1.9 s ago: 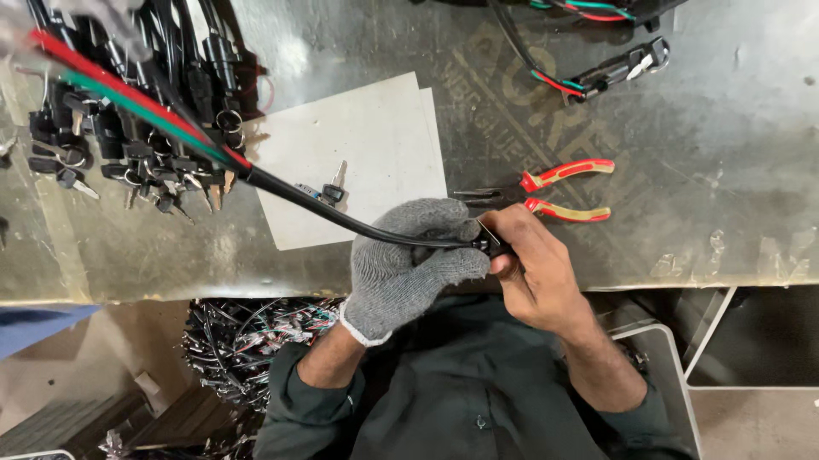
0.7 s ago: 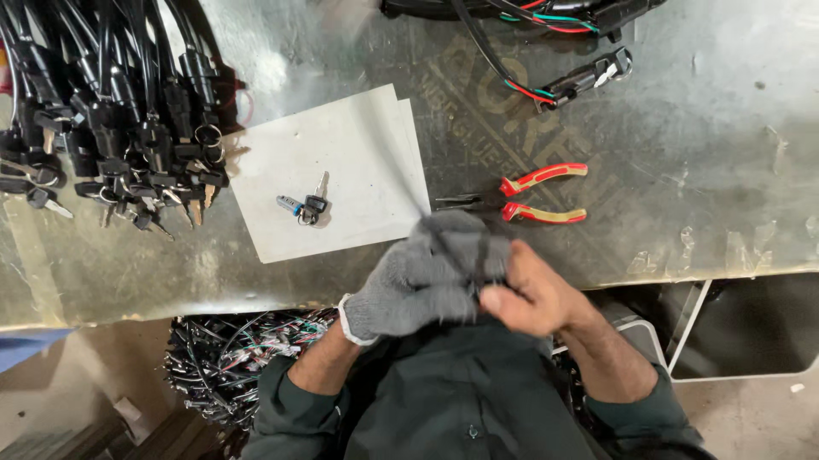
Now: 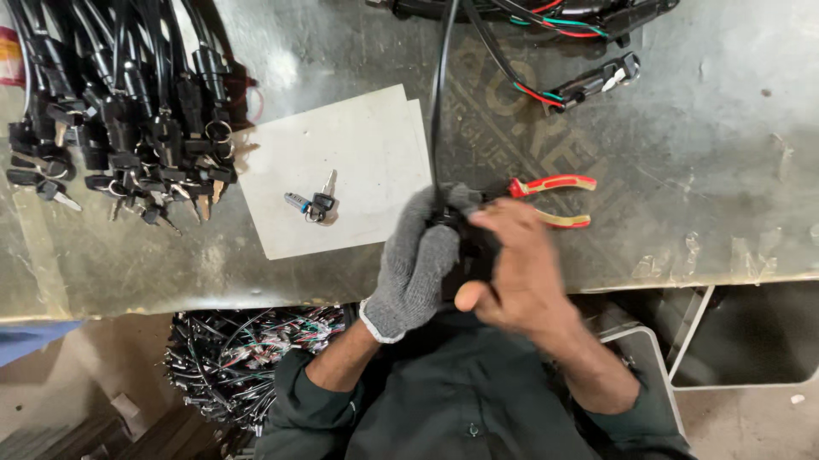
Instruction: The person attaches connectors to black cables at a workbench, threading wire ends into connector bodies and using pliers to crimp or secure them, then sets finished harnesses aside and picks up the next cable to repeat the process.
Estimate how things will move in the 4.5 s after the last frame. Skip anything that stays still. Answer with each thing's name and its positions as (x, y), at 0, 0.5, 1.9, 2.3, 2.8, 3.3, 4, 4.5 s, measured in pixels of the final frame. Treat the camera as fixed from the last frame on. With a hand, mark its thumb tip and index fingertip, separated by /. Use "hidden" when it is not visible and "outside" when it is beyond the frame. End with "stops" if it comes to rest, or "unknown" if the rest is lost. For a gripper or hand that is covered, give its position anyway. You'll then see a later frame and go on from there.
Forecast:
red and yellow pliers: (527, 195) (573, 214) (507, 261) (498, 265) (506, 259) (492, 218) (529, 202) (529, 202)
black ignition switch cable: (435, 128) (545, 146) (540, 171) (537, 165) (590, 222) (325, 177) (179, 106) (179, 106)
black ignition switch cable: (504, 69) (504, 69) (504, 69) (504, 69) (504, 69) (504, 69) (508, 133) (593, 172)
left hand: (450, 237)/(451, 195) (464, 258)/(487, 231) (445, 278)/(452, 231) (450, 278)/(451, 212) (481, 331)/(490, 246) (363, 241)/(329, 196) (487, 252)/(478, 187) (416, 247)/(426, 211)
right hand: (464, 277)/(497, 208) (536, 224)/(539, 199) (500, 265)/(510, 243) (480, 271)/(494, 245) (453, 238)/(487, 236) (457, 243)/(494, 200) (538, 197)/(511, 184) (556, 222)/(506, 250)

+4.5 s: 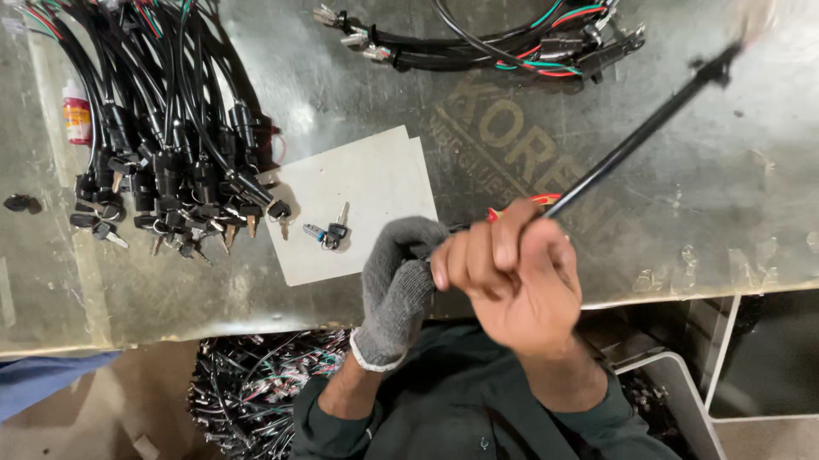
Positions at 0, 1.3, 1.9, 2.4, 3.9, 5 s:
black ignition switch cable: (576, 192) (612, 367) (362, 235) (351, 264) (429, 185) (433, 154)
left hand: (422, 268)/(431, 236) (571, 395)/(579, 378) (450, 262)/(449, 236) (464, 293)/(449, 259) (474, 279)/(451, 230) (461, 268)/(461, 223)
right hand: (544, 237)/(501, 266) (792, 361)/(755, 379) (463, 285)/(475, 252) (491, 283)/(481, 256) (486, 271)/(475, 264) (467, 296)/(485, 244)

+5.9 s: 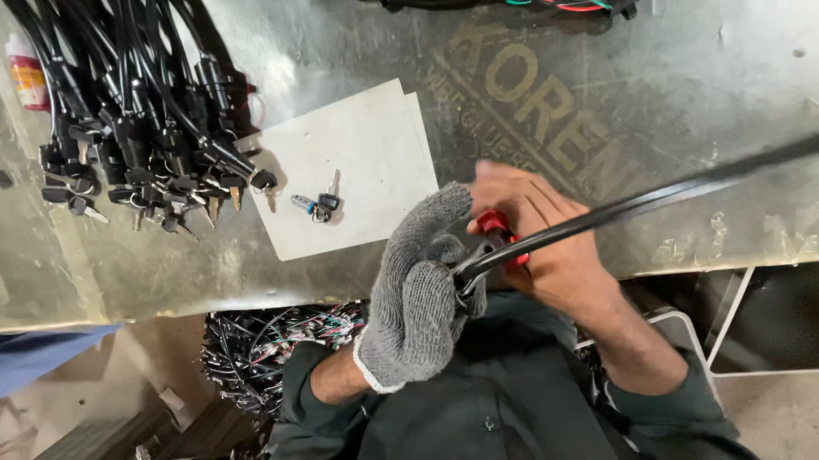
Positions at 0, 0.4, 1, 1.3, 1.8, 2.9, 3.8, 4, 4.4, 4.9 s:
red and yellow pliers: (496, 236) (504, 235) (510, 255) (510, 253) (504, 253) (491, 180) stops
black ignition switch cable: (589, 221) (563, 170) (583, 165) (582, 157) (600, 238) hidden hidden hidden hidden hidden
black ignition switch cable: hidden hidden hidden hidden hidden outside (509, 272) (467, 228) (584, 301) (526, 273)
left hand: (444, 290)/(436, 260) (469, 309)/(448, 212) (465, 279)/(447, 224) (442, 269)/(446, 218) (483, 328)/(490, 234) (368, 194)/(303, 141) (490, 220)/(513, 189) (424, 246)/(460, 226) (589, 294)/(595, 260) (504, 255)/(533, 246)
right hand: (472, 242)/(491, 219) (471, 237)/(491, 216) (489, 252)/(510, 230) (503, 262)/(516, 230) (464, 246)/(494, 229) outside (502, 295)/(489, 273) (504, 248)/(506, 251) (614, 294)/(609, 278) (721, 179)/(649, 146)

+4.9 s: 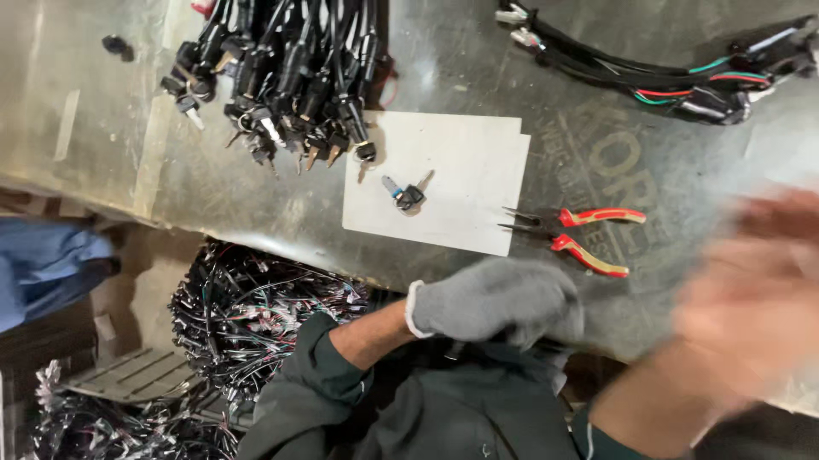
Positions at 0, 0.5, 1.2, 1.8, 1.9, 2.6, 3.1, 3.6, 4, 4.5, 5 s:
red and yellow pliers: (569, 231) (569, 231) (569, 231) (569, 231) (569, 231) (569, 231) (569, 231) (607, 292) (564, 291) (551, 289) (562, 312)
black ignition switch cable: (569, 326) (430, 226) (482, 198) (597, 190) (602, 198) (573, 231) (511, 160) (619, 243) (577, 262) (565, 211) (634, 239)
left hand: (557, 302)/(581, 305) (510, 282)/(512, 239) (534, 284)/(549, 219) (578, 298)/(589, 223) (574, 313)/(592, 250) (569, 315)/(576, 306) (498, 252)/(521, 221) (513, 295)/(542, 268) (476, 308)/(486, 266) (518, 316)/(522, 237) (510, 302)/(539, 253)
right hand: (795, 301)/(738, 252) (531, 284)/(534, 254) (544, 290)/(542, 253) (591, 281)/(578, 265) (592, 293)/(574, 277) (569, 321)/(537, 286) (532, 266)/(588, 206) (555, 278)/(566, 257) (516, 274)/(555, 273) (522, 296)/(542, 267) (542, 316)/(564, 301)

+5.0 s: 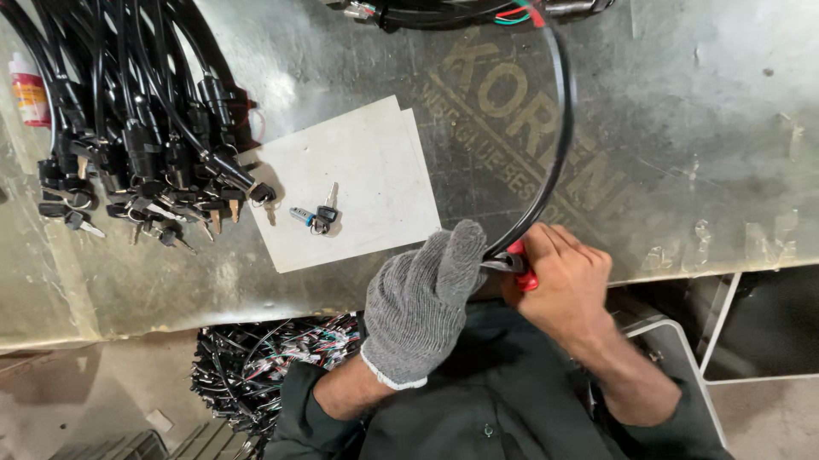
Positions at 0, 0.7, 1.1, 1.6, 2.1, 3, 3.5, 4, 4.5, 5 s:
red and yellow pliers: (520, 264) (519, 258) (509, 206) (520, 198) stops
black ignition switch cable: (557, 166) (575, 209) (295, 193) (241, 30) stops
black ignition switch cable: hidden hidden (464, 17) (464, 17) (449, 108) (392, 193) (436, 248) (408, 271) (628, 378) (436, 174)
black ignition switch cable: hidden hidden hidden (452, 8) (452, 8) (518, 35) (531, 64) stops
left hand: (466, 276)/(464, 225) (488, 316)/(497, 235) (342, 202)/(324, 167) (417, 226)/(384, 170) (448, 263)/(439, 224) (439, 286)/(420, 223) (470, 332)/(451, 267) (394, 302)/(434, 292) (599, 420)/(594, 394) (450, 248)/(475, 225)
right hand: (510, 270)/(523, 248) (467, 250)/(500, 233) (472, 231)/(510, 183) (505, 52)/outside (453, 135)/(493, 102) (396, 211)/(363, 246) (473, 301)/(438, 336) (435, 310)/(455, 308) outside/(713, 386) (531, 209)/(534, 144)

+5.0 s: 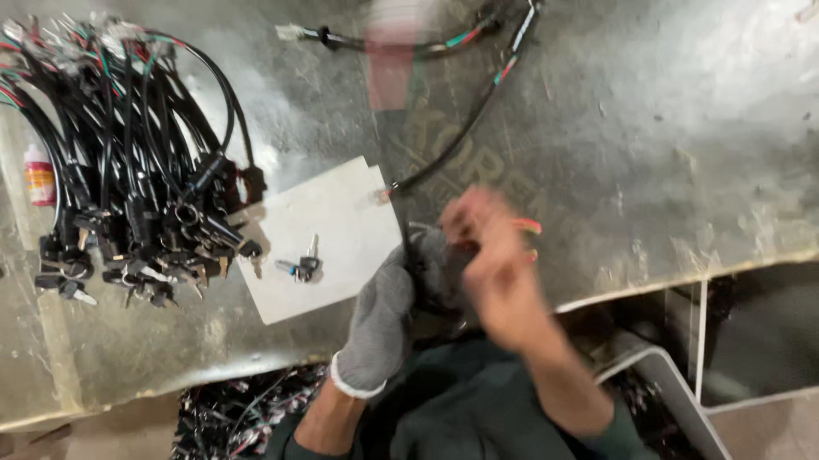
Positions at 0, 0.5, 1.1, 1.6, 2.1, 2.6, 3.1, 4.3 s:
black ignition switch cable: (403, 217) (341, 283) (342, 320) (358, 259) (494, 258) (533, 295) (344, 256) (362, 236)
left hand: (421, 281)/(443, 260) (431, 292)/(428, 270) (429, 298)/(428, 287) (381, 269)/(373, 252) (487, 302)/(497, 314) (492, 337)/(498, 320) (434, 276)/(431, 254) (457, 292)/(443, 244)
right hand: (482, 237)/(479, 184) (464, 310)/(463, 269) (455, 299)/(449, 261) (453, 296)/(458, 252) (513, 240)/(479, 256) (592, 176)/(547, 195) (462, 297)/(466, 261) (463, 292)/(455, 290)

